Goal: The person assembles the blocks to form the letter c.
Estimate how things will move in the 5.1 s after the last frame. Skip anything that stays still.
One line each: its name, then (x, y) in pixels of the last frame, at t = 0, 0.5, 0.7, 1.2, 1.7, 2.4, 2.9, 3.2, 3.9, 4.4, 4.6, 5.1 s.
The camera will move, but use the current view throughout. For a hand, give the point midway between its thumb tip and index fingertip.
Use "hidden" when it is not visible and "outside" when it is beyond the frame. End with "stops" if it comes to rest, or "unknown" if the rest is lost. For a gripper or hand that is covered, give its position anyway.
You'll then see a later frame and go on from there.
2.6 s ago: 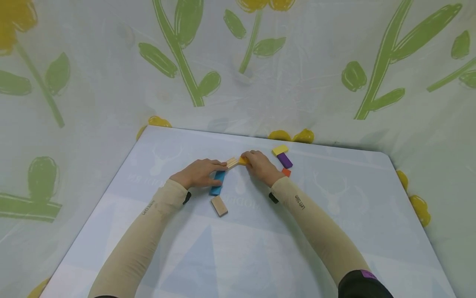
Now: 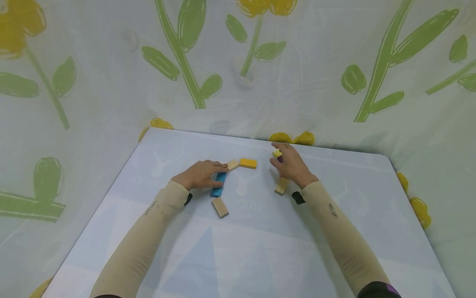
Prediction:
purple rectangular block: (280, 159) (284, 161) (285, 160) (285, 159) (287, 158) (284, 156) (271, 167) (265, 174) (251, 197) (244, 208) (241, 212) (240, 216)
right hand: (270, 153) (284, 157) (284, 159) (282, 162) (284, 159) (280, 156) (267, 167) (260, 175) (245, 199) (238, 211) (236, 215) (235, 218)

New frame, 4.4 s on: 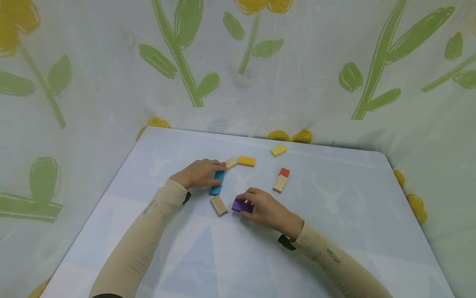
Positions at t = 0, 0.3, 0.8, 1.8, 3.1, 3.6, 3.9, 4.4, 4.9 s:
purple rectangular block: (242, 206) (240, 210) (238, 214) (235, 216) stops
right hand: (237, 209) (235, 213) (233, 216) (229, 219) (233, 213) (241, 201) (251, 192) (271, 176) (282, 165)

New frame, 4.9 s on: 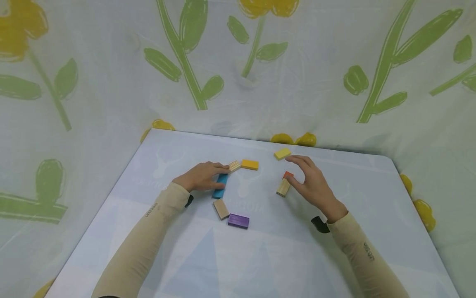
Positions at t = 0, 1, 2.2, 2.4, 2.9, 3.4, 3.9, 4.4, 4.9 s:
right hand: (285, 168) (285, 154) (280, 158) (280, 160) (282, 161) (283, 162) (285, 162) (284, 160) (283, 155)

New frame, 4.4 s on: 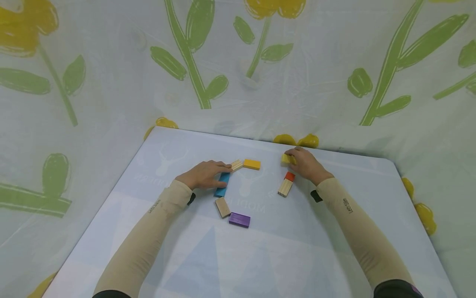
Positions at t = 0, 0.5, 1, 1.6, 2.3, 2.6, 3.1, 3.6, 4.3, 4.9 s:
yellow rectangular block: (287, 159) (288, 154) (278, 159) (269, 168) stops
right hand: (286, 161) (285, 155) (275, 160) (265, 169) (265, 172) (264, 171) (264, 171) (263, 171) (266, 166) (267, 171)

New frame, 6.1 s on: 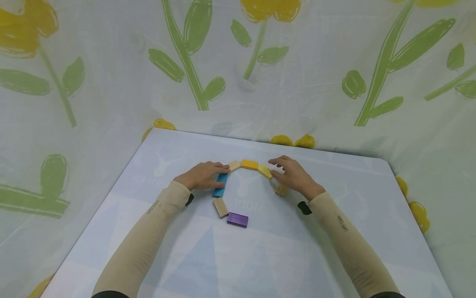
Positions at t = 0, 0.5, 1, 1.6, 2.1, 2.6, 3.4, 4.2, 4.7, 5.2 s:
plain wooden block: (281, 190) (281, 190) (282, 188) (280, 190) (276, 192) (277, 192) (277, 190) (264, 207) (260, 214) (260, 215)
right hand: (268, 169) (275, 186) (278, 192) (276, 195) (272, 197) (273, 196) (275, 192) (262, 211) (257, 219) (258, 220)

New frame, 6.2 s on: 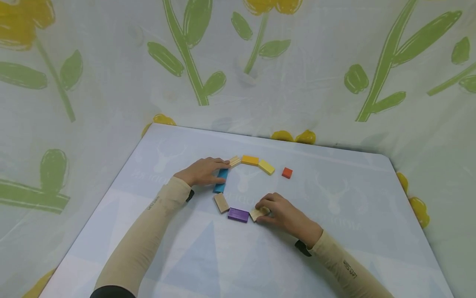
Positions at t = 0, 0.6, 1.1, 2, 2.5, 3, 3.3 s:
right hand: (256, 218) (255, 218) (255, 218) (257, 213) (272, 193) (288, 177) (289, 172)

